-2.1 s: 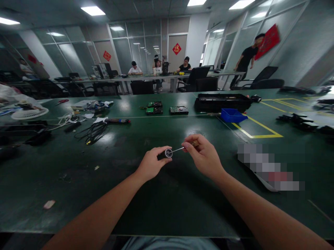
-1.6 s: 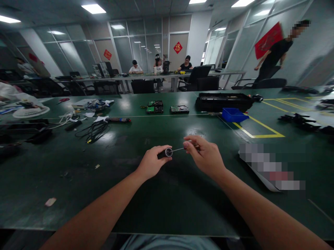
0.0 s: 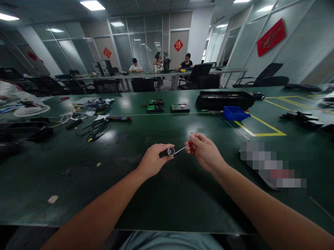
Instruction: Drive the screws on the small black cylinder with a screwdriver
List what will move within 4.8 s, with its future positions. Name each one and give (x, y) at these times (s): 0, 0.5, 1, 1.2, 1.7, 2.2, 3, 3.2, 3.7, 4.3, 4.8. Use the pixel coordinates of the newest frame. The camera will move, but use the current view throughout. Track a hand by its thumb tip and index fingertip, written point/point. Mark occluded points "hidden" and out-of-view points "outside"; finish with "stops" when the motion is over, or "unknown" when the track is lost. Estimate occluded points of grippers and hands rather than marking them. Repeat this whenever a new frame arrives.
left hand: (172, 158)/(175, 146) (172, 157)/(174, 146) (171, 157)/(172, 145) (170, 156)/(172, 145) (170, 156)/(172, 145) (170, 157)/(173, 146) (169, 158)/(173, 147) (169, 158)/(172, 147) (170, 158)/(173, 148) (169, 157)/(171, 148) (173, 151)/(170, 147)
right hand: (189, 134)/(190, 137) (187, 138)/(189, 134) (186, 141)/(184, 136) (187, 142)/(188, 130) (188, 137)/(186, 140) (192, 133)/(189, 138) (184, 144)/(183, 145) (186, 142)/(185, 143) (184, 145)/(183, 145) (186, 141)/(185, 143) (188, 139)/(186, 141)

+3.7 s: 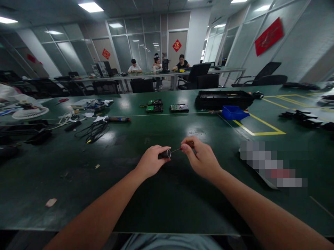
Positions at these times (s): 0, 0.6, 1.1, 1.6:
small screwdriver with red collar: (182, 148) (185, 145) (186, 144) (187, 143)
left hand: (169, 159)/(172, 149) (169, 158)/(171, 149) (172, 151)/(169, 148) (178, 159)/(175, 154)
right hand: (183, 145)/(182, 145) (185, 142)/(184, 143) (187, 140)/(185, 141) (188, 140)/(187, 141)

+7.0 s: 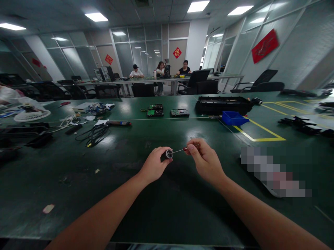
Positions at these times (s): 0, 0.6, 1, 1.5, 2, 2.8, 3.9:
small black cylinder with silver rim: (166, 156) (166, 156) (166, 155) (167, 156) (167, 159) (160, 151) (155, 147)
left hand: (171, 159)/(173, 151) (170, 160)/(173, 152) (170, 159)/(173, 150) (171, 160)/(173, 150) (171, 163)/(175, 152) (167, 152)/(166, 147) (160, 148)/(163, 148)
right hand: (188, 146)/(186, 146) (187, 146)/(185, 150) (190, 142)/(187, 144) (194, 138)/(191, 142) (189, 146)/(186, 148) stops

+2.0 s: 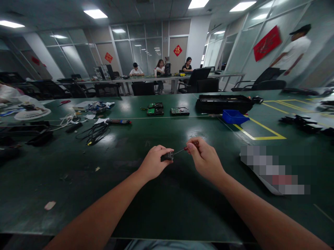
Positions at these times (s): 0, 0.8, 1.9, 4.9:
small black cylinder with silver rim: (166, 157) (160, 149) (155, 146) hidden
left hand: (171, 161)/(174, 150) (166, 150)/(166, 145) (160, 146)/(163, 146) (26, 146)/(32, 138)

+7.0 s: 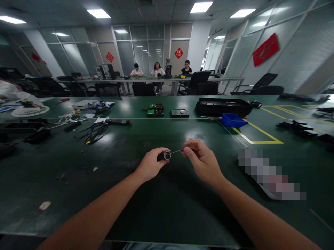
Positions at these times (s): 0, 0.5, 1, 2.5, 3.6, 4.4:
right hand: (185, 149)/(183, 145) (183, 152)/(184, 152) (184, 149)/(182, 148) (193, 138)/(190, 142) (189, 143)/(186, 145) (187, 145)/(182, 140)

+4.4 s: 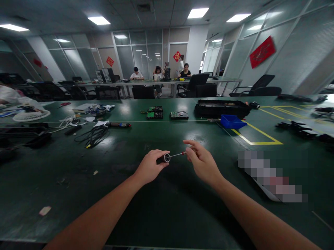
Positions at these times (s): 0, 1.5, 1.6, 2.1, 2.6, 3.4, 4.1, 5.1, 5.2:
right hand: (187, 148)/(182, 142) (188, 147)/(184, 149) (187, 148)/(185, 150) (188, 147)/(185, 148) (188, 145)/(186, 147) (185, 149)/(183, 153) (191, 141)/(189, 147) (186, 147)/(186, 149) (188, 147)/(185, 147)

